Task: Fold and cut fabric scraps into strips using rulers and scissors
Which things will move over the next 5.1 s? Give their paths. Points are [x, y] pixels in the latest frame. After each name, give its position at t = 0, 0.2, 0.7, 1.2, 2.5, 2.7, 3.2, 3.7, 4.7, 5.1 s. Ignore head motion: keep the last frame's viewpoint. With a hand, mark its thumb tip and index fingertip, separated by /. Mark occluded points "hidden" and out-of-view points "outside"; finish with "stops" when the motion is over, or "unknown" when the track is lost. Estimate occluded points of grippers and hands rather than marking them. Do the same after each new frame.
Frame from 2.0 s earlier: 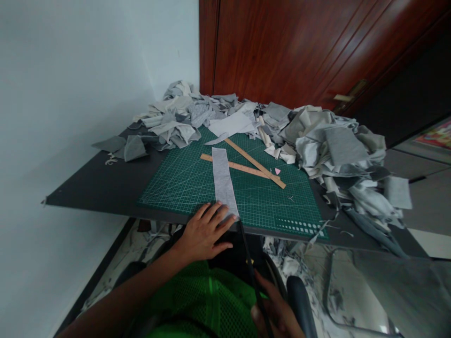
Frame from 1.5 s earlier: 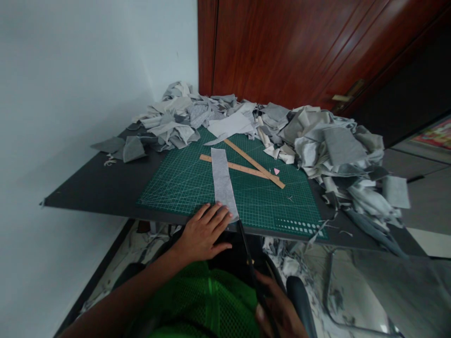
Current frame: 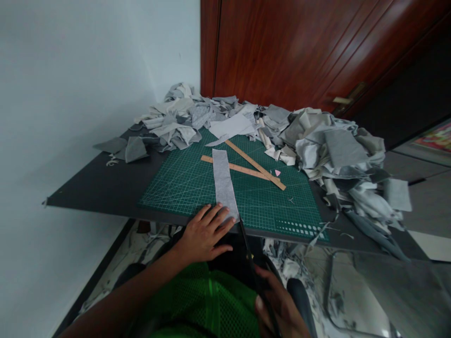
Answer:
large black scissors: [249, 257] [249, 254] [248, 251] [247, 251] [246, 246] [246, 247] [247, 244] stops
right hand: [257, 295]/[246, 271] [255, 286]/[247, 265] [254, 284]/[248, 263] [252, 286]/[246, 263] [251, 278]/[248, 257] [251, 278]/[246, 257] [252, 273]/[245, 257] [248, 269]/[245, 250] stops

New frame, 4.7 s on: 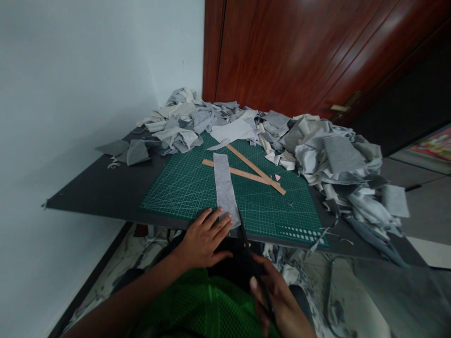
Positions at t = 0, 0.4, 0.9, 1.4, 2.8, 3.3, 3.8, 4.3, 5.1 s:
light gray fabric strip: [225, 190] [225, 190] [225, 190] [224, 190] [224, 189] [223, 188] [232, 193] [229, 196] [230, 197]
large black scissors: [247, 246] [247, 246] [247, 247] [246, 241] [251, 233] [268, 234] [255, 251] [251, 247] [250, 249]
left hand: [233, 255]/[233, 225] [234, 256]/[233, 225] [234, 255]/[233, 225] [234, 254]/[233, 225] [233, 250]/[227, 222] [237, 235]/[227, 221] [243, 227]/[237, 196] [226, 236]/[238, 211] [226, 231]/[236, 214]
right hand: [252, 276]/[247, 256] [252, 276]/[247, 257] [253, 275]/[248, 258] [251, 269]/[247, 251] [256, 257]/[252, 243] [269, 249]/[264, 243] [267, 281]/[256, 266] [262, 276]/[253, 262] [260, 278]/[251, 264]

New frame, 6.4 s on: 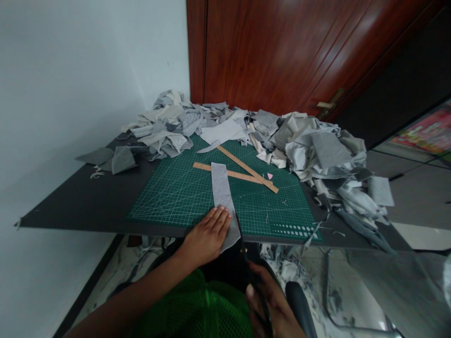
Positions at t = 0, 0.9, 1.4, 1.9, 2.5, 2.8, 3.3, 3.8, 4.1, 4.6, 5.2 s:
light gray fabric strip: [223, 200] [223, 200] [223, 200] [222, 200] [223, 200] [222, 201] [222, 200] [222, 200] [222, 198] [221, 198] [226, 190]
large black scissors: [244, 251] [244, 250] [242, 243] [241, 242] [242, 242] [241, 239] [242, 239] [243, 237] [296, 245] [296, 217] [298, 189]
left hand: [220, 236]/[230, 218] [221, 237]/[231, 218] [220, 237]/[231, 218] [220, 237]/[231, 218] [220, 237]/[231, 218] [221, 237]/[231, 218] [220, 238]/[231, 218] [219, 236]/[230, 217] [220, 234]/[230, 215] [213, 231]/[230, 216] [229, 205]/[226, 198]
right hand: [249, 283]/[245, 266] [251, 279]/[246, 265] [244, 269]/[242, 255] [245, 271]/[243, 255] [247, 267]/[243, 255] [244, 263]/[242, 252] [244, 264]/[243, 249] [250, 259]/[245, 249] [298, 251]/[295, 255] [292, 238]/[295, 225] [301, 205]/[297, 197]

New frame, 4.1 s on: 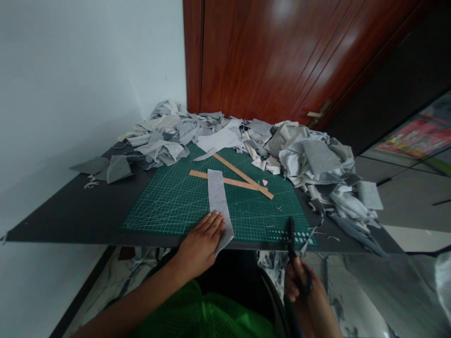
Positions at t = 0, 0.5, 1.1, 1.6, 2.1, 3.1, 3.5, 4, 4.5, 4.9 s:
light gray fabric strip: [218, 206] [218, 206] [222, 198] [222, 191] [226, 186] [217, 194] [215, 191] [220, 202] [226, 204] [225, 205]
large black scissors: [292, 252] [289, 224] [292, 196] stops
left hand: [217, 242]/[227, 223] [210, 240]/[226, 223] [226, 213]/[222, 206] [230, 202]/[232, 202] [232, 187]/[228, 195] [228, 183]/[224, 188] [217, 184]/[213, 178] [224, 184]/[221, 180] [217, 187]/[225, 183] [225, 184]/[224, 183]
right hand: [294, 258]/[292, 263] [288, 245]/[291, 231] [296, 211]/[292, 203] [288, 197]/[281, 192] [235, 183]/[230, 176] [230, 184]/[224, 181] [224, 191]/[223, 180] [227, 193]/[226, 190] [231, 190]/[232, 185] [229, 191]/[232, 187]

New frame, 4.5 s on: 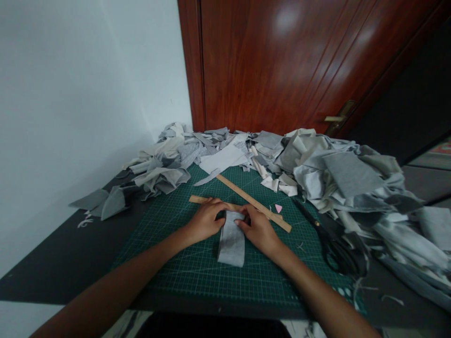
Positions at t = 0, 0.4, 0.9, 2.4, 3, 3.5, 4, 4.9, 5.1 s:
light gray fabric strip: [232, 240] [231, 242] [226, 241] [219, 244] [220, 251] [226, 251] [228, 243] [221, 242] [224, 241]
left hand: [222, 218]/[231, 213] [230, 215]/[229, 213] [225, 217]/[228, 218] [230, 220]/[232, 203] [229, 234]/[238, 222] [232, 239]/[238, 225] [239, 269]/[232, 224] [261, 327]/[231, 264] [261, 334]/[230, 264]
right hand: [237, 222]/[238, 216] [236, 222]/[239, 218] [231, 229]/[237, 221] [225, 281]/[223, 274] [223, 288]/[226, 278] [234, 227]/[230, 234] [235, 224]/[223, 222] [229, 235]/[219, 226] [231, 231]/[229, 226]

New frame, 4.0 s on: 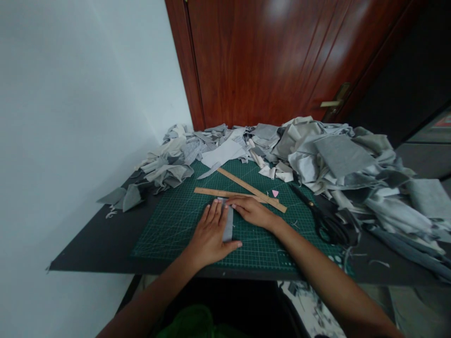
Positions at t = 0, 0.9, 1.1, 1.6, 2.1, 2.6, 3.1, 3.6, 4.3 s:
light gray fabric strip: [228, 223] [222, 223] [224, 222] [228, 227] [230, 227] [228, 223] [226, 217] [234, 227] [237, 237]
left hand: [239, 244]/[230, 208] [258, 286]/[231, 240] [257, 290]/[230, 240] [226, 234]/[217, 219] [226, 237]/[221, 225] [219, 230]/[217, 243] [213, 227]/[213, 227] [222, 247]/[234, 251] [232, 247]/[242, 227]
right hand: [233, 207]/[222, 207] [228, 217]/[220, 211] [230, 214]/[229, 211] [232, 217]/[227, 206] [234, 215]/[234, 204] [233, 206]/[236, 206] [235, 203]/[237, 201] [242, 211]/[240, 215] [237, 222]/[233, 223]

